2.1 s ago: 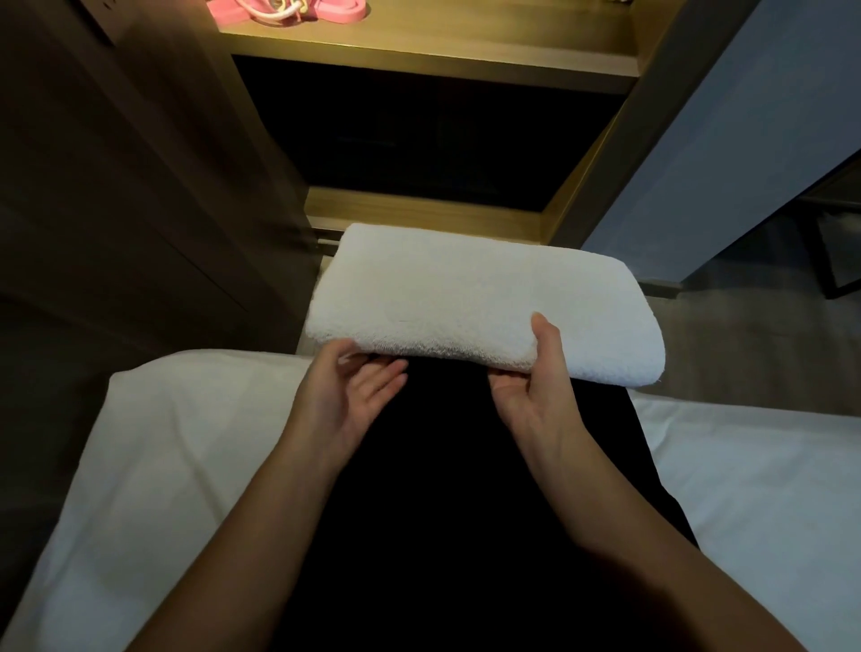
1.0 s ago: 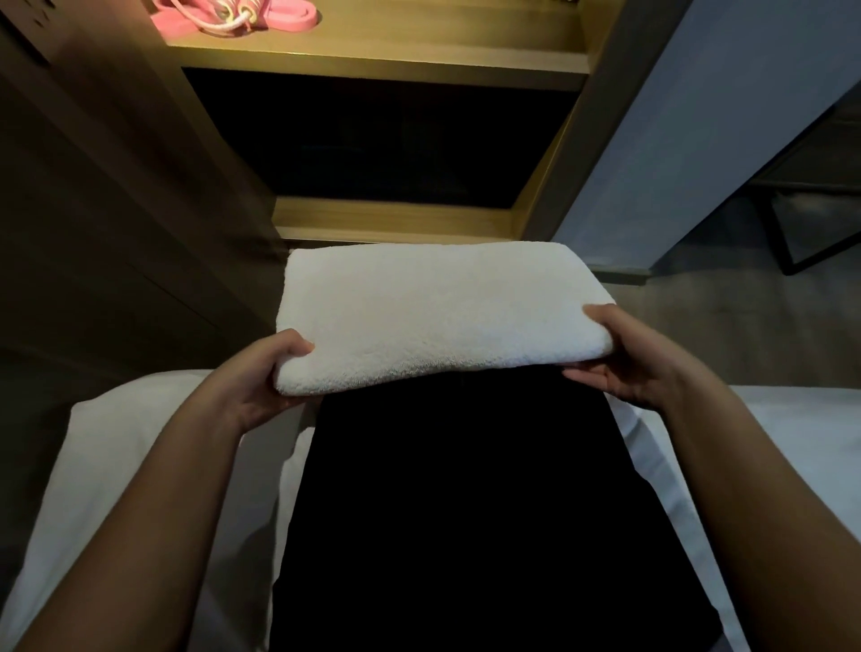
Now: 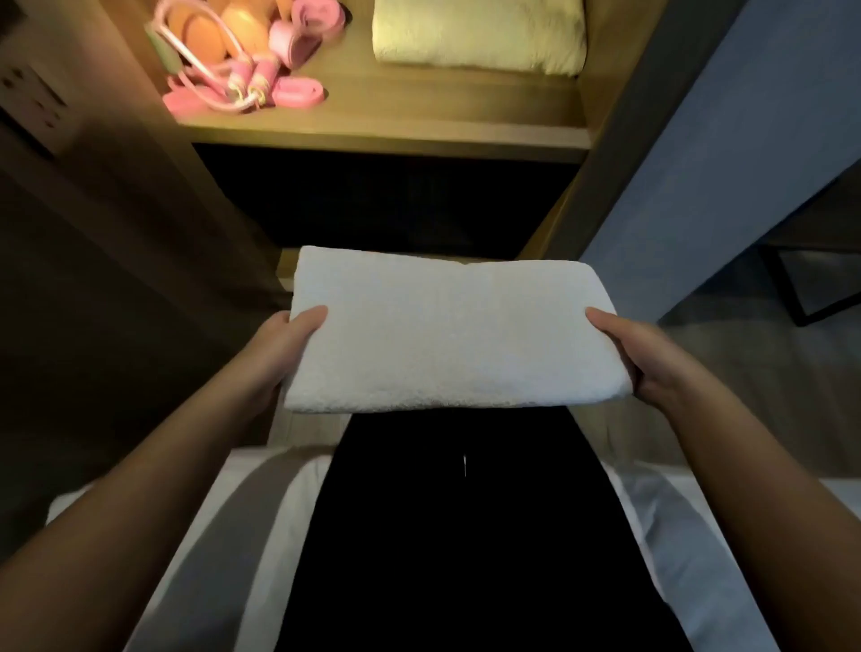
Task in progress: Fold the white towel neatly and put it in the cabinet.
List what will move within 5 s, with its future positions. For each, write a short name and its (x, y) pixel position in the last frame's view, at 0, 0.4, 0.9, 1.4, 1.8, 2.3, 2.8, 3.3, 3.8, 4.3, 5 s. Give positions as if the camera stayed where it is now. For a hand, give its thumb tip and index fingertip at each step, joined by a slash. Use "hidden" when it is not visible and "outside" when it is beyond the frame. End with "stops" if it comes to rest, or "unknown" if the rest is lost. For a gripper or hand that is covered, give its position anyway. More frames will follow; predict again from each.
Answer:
folded white towel: (455, 333) (460, 134) (462, 93) (465, 81) (475, 83) stops
left hand: (322, 306)/(325, 319) (337, 104)/(345, 127) (359, 65)/(340, 78) (411, 139)/(420, 56) (421, 141)/(430, 67) (428, 135)/(439, 60) (460, 77)/(451, 50) (431, 69)/(409, 72) (437, 70)/(425, 49) (407, 57)/(392, 22) outside
right hand: (584, 312)/(575, 323) (580, 121)/(571, 140) (561, 69)/(578, 83) (508, 142)/(500, 61) (528, 137)/(515, 66) (534, 140)/(525, 70) (516, 82)/(521, 65) (545, 72)/(555, 66) (523, 77)/(526, 53) (540, 72)/(549, 55) outside

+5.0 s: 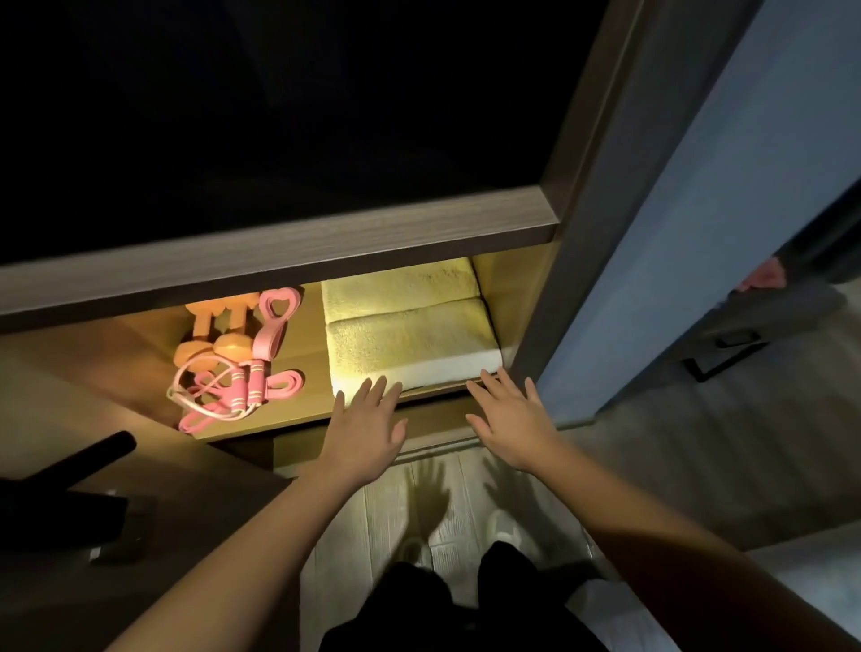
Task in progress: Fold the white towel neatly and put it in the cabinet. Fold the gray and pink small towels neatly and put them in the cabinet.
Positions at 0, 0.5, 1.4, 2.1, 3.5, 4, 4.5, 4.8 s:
small pink towel: (763, 276) (763, 276) (763, 276) (763, 276) (838, 257) outside (786, 367) (669, 385)
gray waffle-textured small towel: hidden hidden (705, 273) (705, 273) (790, 286) (814, 329) (718, 437) (635, 452)
gray fluffy small towel: hidden hidden (654, 239) (654, 239) (755, 262) (774, 304) (673, 407) (593, 429)
left hand: (405, 414)/(398, 377) (551, 394)/(541, 367) (813, 314)/(795, 290) (769, 271)/(740, 254) (785, 276)/(758, 257) (813, 308)/(774, 295) (722, 429)/(677, 398) (641, 441)/(592, 421)
right hand: (469, 408)/(469, 375) (580, 390)/(570, 364) (844, 317)/(837, 292) (811, 263)/(788, 239) (848, 267)/(830, 260) outside/(827, 280) (779, 382)/(721, 368) (670, 398)/(618, 379)

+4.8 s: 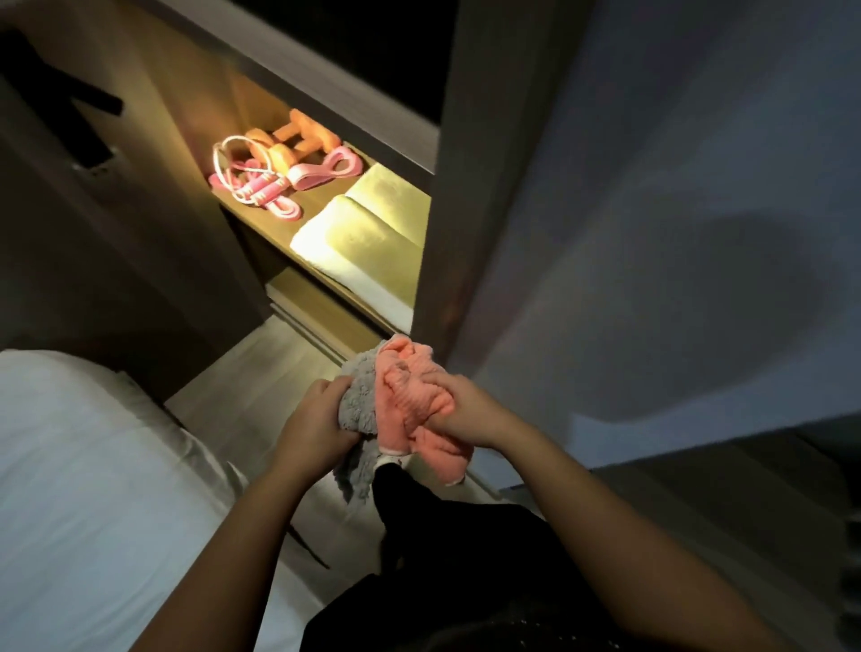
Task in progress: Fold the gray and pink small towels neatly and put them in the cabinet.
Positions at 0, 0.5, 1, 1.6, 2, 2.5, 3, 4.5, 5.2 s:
small pink towel: (414, 401) (349, 327) (337, 318) (308, 402) (269, 472) (278, 446) stops
gray waffle-textured small towel: (357, 430) (275, 320) (246, 282) (168, 393) (91, 417) (146, 447) (84, 424) (203, 353) (255, 327)
gray fluffy small towel: (358, 390) (268, 269) (243, 241) (146, 373) (18, 440) (27, 462) (43, 469) (26, 444) (26, 444)
left hand: (370, 429)/(361, 382) (276, 308)/(281, 269) (250, 278)/(276, 249) (163, 391)/(185, 375) (98, 405)/(90, 405) (106, 459)/(117, 461) (64, 424)/(113, 412) (208, 331)/(220, 328) (210, 269)/(214, 267)
right hand: (423, 425)/(421, 383) (326, 297)/(325, 278) (268, 282)/(282, 266) (201, 429)/(204, 387) (145, 499)/(152, 447) (181, 457)/(186, 434) (129, 468)/(139, 460) (206, 369)/(198, 370) (302, 344)/(307, 336)

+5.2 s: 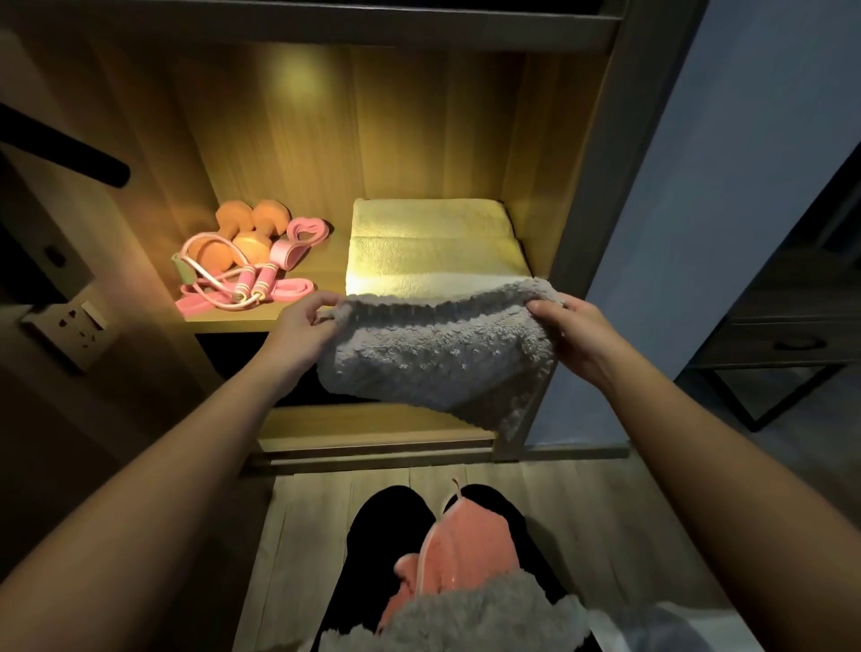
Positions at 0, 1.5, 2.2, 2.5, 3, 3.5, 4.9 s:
gray waffle-textured small towel: (441, 352) (436, 296) (434, 291) (435, 294) (436, 297) (436, 292) (436, 278)
left hand: (352, 314)/(359, 305) (412, 265)/(401, 247) (365, 328)/(358, 324) (380, 338)/(371, 342) (374, 355)/(376, 359) (356, 333)/(360, 316) (377, 244)/(370, 249)
right hand: (527, 309)/(519, 304) (459, 263)/(461, 250) (502, 324)/(516, 308) (489, 338)/(506, 335) (494, 356)/(499, 363) (528, 330)/(513, 318) (489, 238)/(496, 241)

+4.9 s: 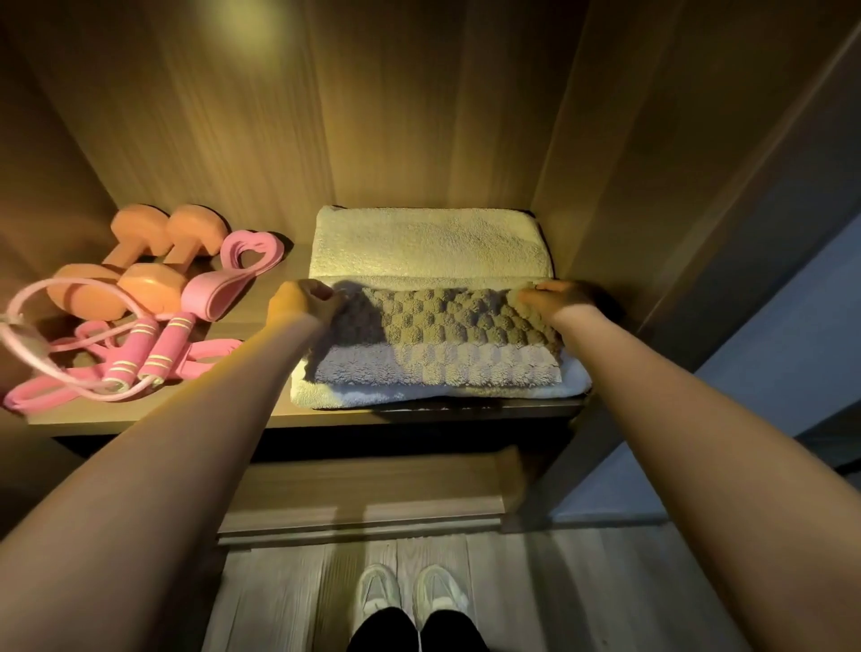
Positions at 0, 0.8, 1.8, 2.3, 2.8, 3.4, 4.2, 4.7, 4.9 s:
gray waffle-textured small towel: (436, 336) (477, 492) outside outside outside (421, 366) (430, 324) stops
left hand: (347, 291)/(337, 295) (261, 511)/(275, 451) outside outside outside (286, 334)/(281, 341) (430, 310)/(427, 271) (383, 320)/(371, 287) (357, 319)/(327, 285)
right hand: (521, 287)/(528, 286) (678, 458)/(701, 424) outside outside outside (551, 329)/(548, 344) (454, 320)/(453, 285) (474, 326)/(485, 295) (503, 328)/(525, 303)

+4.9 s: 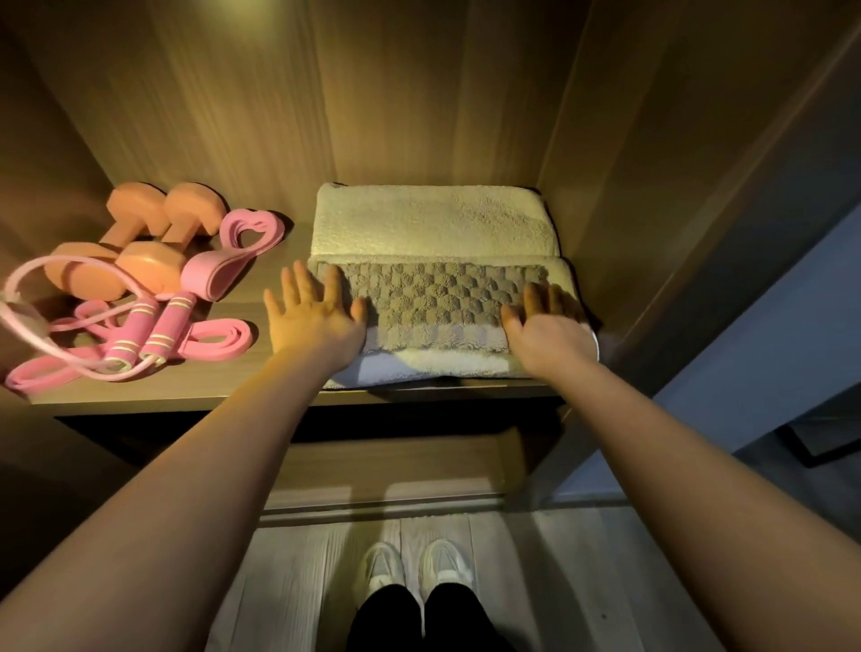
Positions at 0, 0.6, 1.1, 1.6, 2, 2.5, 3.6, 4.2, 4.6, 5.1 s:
gray waffle-textured small towel: (433, 307) (431, 304) (422, 302) (412, 290) (361, 297) (362, 294) outside outside outside outside
left hand: (359, 297)/(327, 263) (485, 348)/(471, 289) (434, 294)/(450, 294) (403, 265)/(407, 269) (315, 283)/(317, 283) (338, 286)/(310, 315) outside outside outside outside
right hand: (508, 306)/(531, 282) (555, 330)/(555, 342) (515, 287)/(519, 289) (477, 271)/(453, 268) (398, 341)/(394, 289) (413, 333)/(401, 288) outside outside outside outside

